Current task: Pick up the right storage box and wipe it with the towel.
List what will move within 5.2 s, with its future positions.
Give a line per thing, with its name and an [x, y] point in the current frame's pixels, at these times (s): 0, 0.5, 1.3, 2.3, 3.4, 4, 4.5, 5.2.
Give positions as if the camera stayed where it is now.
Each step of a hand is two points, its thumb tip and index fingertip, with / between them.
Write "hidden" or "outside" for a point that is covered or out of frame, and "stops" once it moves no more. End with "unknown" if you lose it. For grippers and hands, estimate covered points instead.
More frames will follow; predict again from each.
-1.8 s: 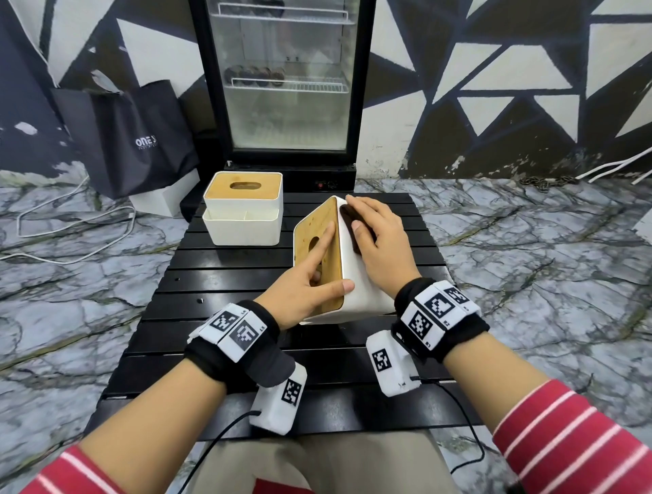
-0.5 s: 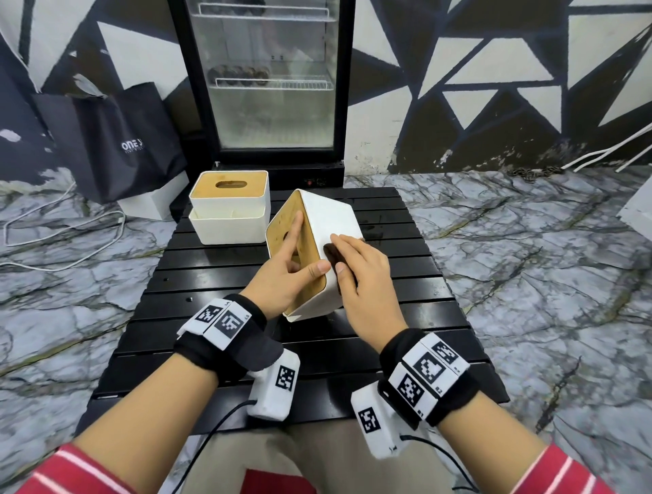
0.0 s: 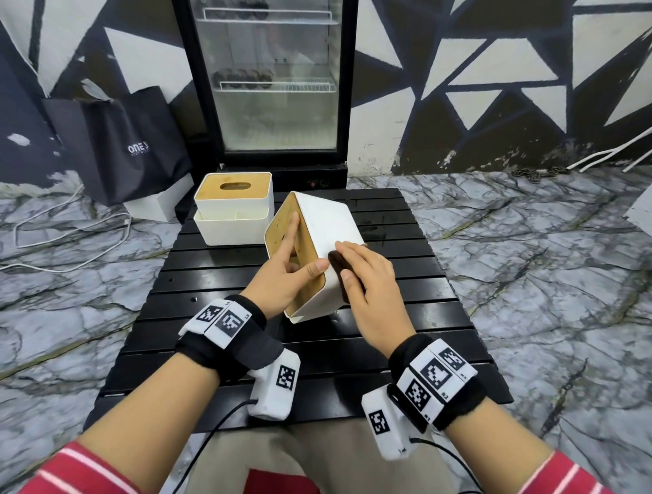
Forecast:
white storage box with wooden lid: [315, 255] [314, 254] [320, 251] [326, 258] [330, 290] [334, 289] [327, 272] [323, 273]
small dark brown towel: [339, 265] [347, 266] [330, 246] [340, 232] [364, 245] [375, 270] [366, 264] [350, 260]
left hand: [330, 259]/[295, 207] [332, 261]/[292, 208] [331, 273]/[304, 212] [336, 287]/[316, 216] [328, 267]/[310, 209] [339, 277]/[311, 229] [335, 285]/[304, 222] [330, 281]/[306, 223]
right hand: [347, 270]/[337, 243] [356, 267]/[345, 243] [340, 251]/[329, 223] [346, 230]/[335, 204] [369, 235]/[349, 216] [376, 269]/[360, 257] [366, 262]/[355, 246] [350, 261]/[339, 244]

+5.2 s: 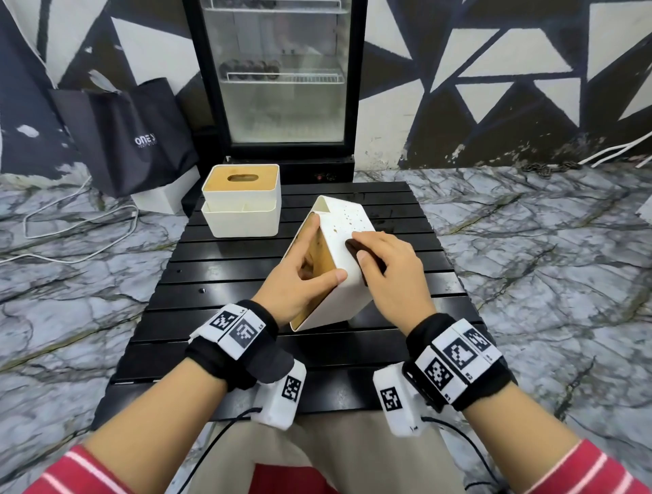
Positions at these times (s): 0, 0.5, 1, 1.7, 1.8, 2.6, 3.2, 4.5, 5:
white storage box with wooden lid: [334, 265] [337, 261] [335, 262] [339, 263] [340, 263] [347, 263] [347, 259] [352, 264] [354, 262]
small dark brown towel: [362, 253] [345, 258] [344, 234] [349, 225] [352, 229] [375, 255] [380, 263] [375, 245] [371, 232]
left hand: [341, 273]/[318, 215] [345, 277]/[322, 213] [353, 281]/[328, 213] [359, 283]/[340, 213] [360, 283]/[340, 214] [352, 276]/[337, 213] [358, 276]/[339, 210] [355, 290]/[345, 215] [357, 289]/[348, 216]
right hand: [362, 253]/[351, 236] [353, 261]/[339, 237] [353, 234]/[339, 215] [359, 228]/[347, 209] [360, 233]/[348, 212] [381, 257]/[368, 236] [385, 262]/[371, 243] [382, 241]/[371, 219] [376, 239]/[371, 208]

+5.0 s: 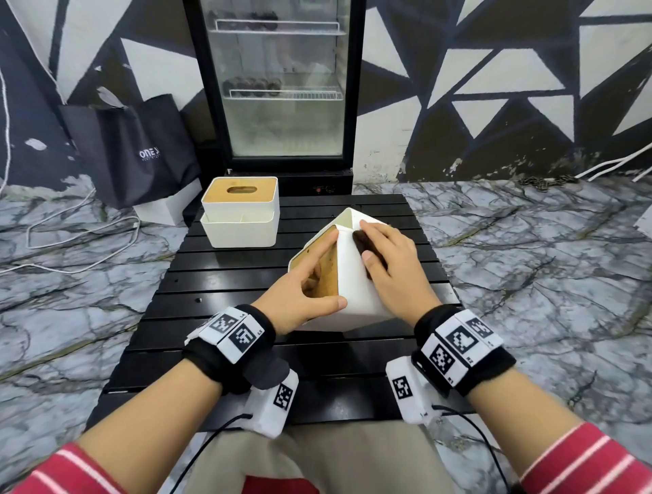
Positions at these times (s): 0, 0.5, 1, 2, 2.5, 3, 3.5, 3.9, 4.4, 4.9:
white storage box with wooden lid: [344, 273] [347, 279] [346, 274] [345, 274] [341, 273] [345, 275] [348, 274] [339, 277] [322, 288] [336, 294]
small dark brown towel: [363, 243] [363, 227] [363, 243] [365, 269] [357, 255] [362, 248] [367, 222] [381, 230] [341, 248] [411, 233]
left hand: [347, 300]/[339, 228] [350, 306]/[346, 233] [351, 299]/[345, 227] [348, 293]/[345, 225] [346, 292]/[340, 223] [345, 298]/[344, 226] [336, 299]/[345, 227] [299, 293]/[319, 232] [342, 281]/[322, 209] [321, 313]/[306, 239]
right hand: [368, 250]/[362, 220] [369, 232]/[364, 202] [367, 252]/[364, 218] [373, 274]/[360, 244] [366, 262]/[354, 232] [369, 257]/[361, 226] [376, 228]/[364, 201] [382, 230]/[367, 207] [344, 248]/[324, 219] [406, 236]/[392, 217]

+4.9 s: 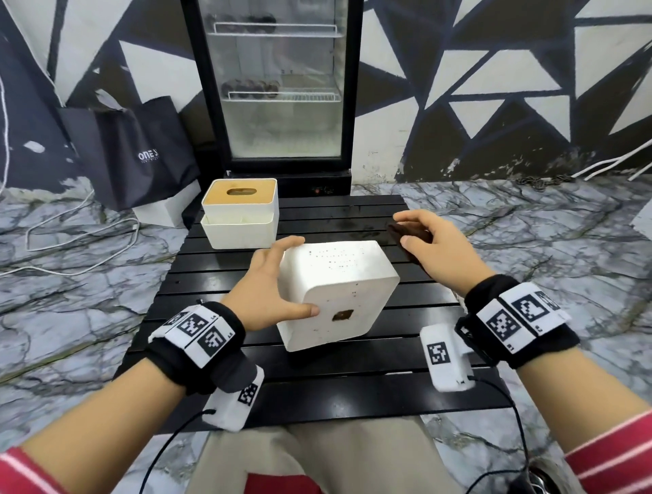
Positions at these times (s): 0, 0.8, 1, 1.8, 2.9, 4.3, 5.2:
white storage box with wooden lid: [337, 293] [349, 298] [348, 296] [346, 300] [343, 299] [348, 302] [349, 296]
small dark brown towel: [410, 233] [392, 260] [387, 252] [390, 261] [366, 263] [357, 267] [357, 280]
left hand: [322, 312]/[307, 240] [338, 298]/[334, 253] [338, 299]/[335, 255] [338, 300]/[333, 257] [342, 297]/[335, 254] [349, 295]/[341, 258] [347, 294]/[345, 256]
right hand: [405, 237]/[392, 219] [390, 263]/[383, 240] [386, 254]/[376, 234] [388, 266]/[381, 240] [375, 268]/[364, 244] [364, 269]/[345, 249] [362, 289]/[344, 271]

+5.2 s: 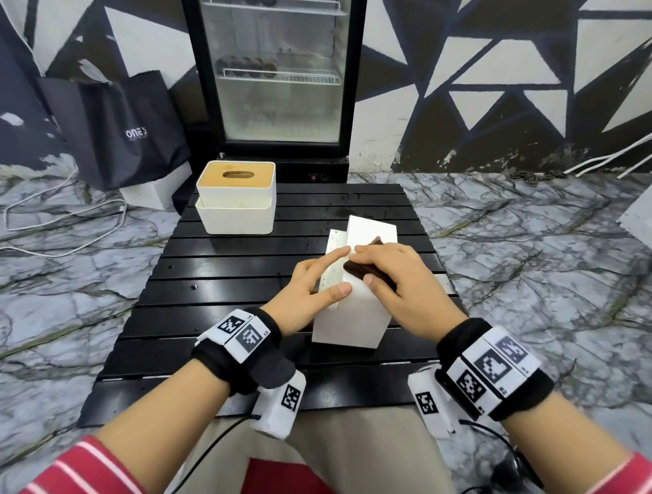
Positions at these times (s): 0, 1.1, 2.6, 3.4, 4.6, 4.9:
white storage box with wooden lid: [354, 285] [355, 289] [355, 294] [351, 294] [370, 285] [350, 278]
small dark brown towel: [364, 269] [360, 275] [358, 289] [370, 244] [425, 273] [394, 263]
left hand: [353, 283]/[352, 244] [347, 285]/[352, 247] [342, 288]/[350, 252] [341, 288]/[350, 253] [410, 295]/[377, 243] [367, 266]/[344, 226]
right hand: [368, 279]/[350, 260] [367, 281]/[344, 268] [364, 295]/[342, 276] [374, 249]/[357, 232] [423, 276]/[415, 254] [391, 263]/[385, 240]

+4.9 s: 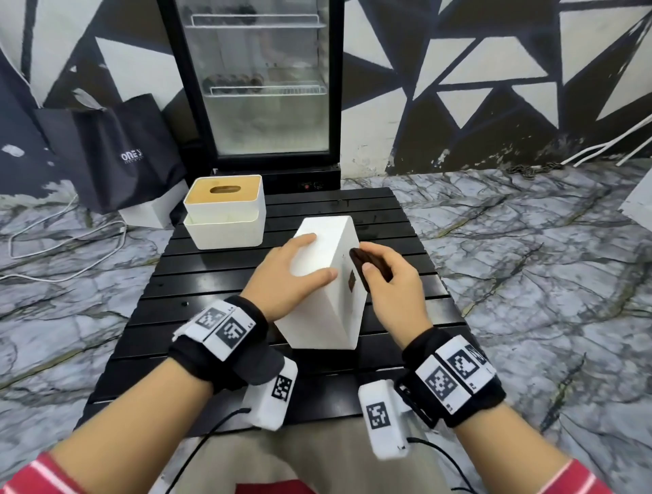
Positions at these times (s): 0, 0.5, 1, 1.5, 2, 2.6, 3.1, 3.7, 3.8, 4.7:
white storage box with wooden lid: [324, 283] [294, 273] [297, 273] [298, 272] [296, 272] [296, 273] [297, 267] [300, 273] stops
small dark brown towel: [367, 265] [294, 263] [300, 247] [308, 223] [335, 249] [327, 263] [331, 273] [323, 283] [326, 285] [308, 265]
left hand: [338, 269]/[316, 231] [286, 247]/[285, 225] [293, 247]/[289, 223] [293, 247]/[290, 223] [290, 245]/[285, 225] [290, 244]/[277, 226] [292, 237]/[277, 220] [290, 244]/[282, 225] stops
right hand: [364, 265]/[356, 242] [298, 271]/[300, 234] [301, 257]/[304, 220] [313, 232]/[317, 200] [338, 254]/[342, 228] [329, 266]/[329, 239] [332, 279]/[335, 253] [326, 288]/[328, 255] [328, 290]/[330, 257] [309, 270]/[311, 238]

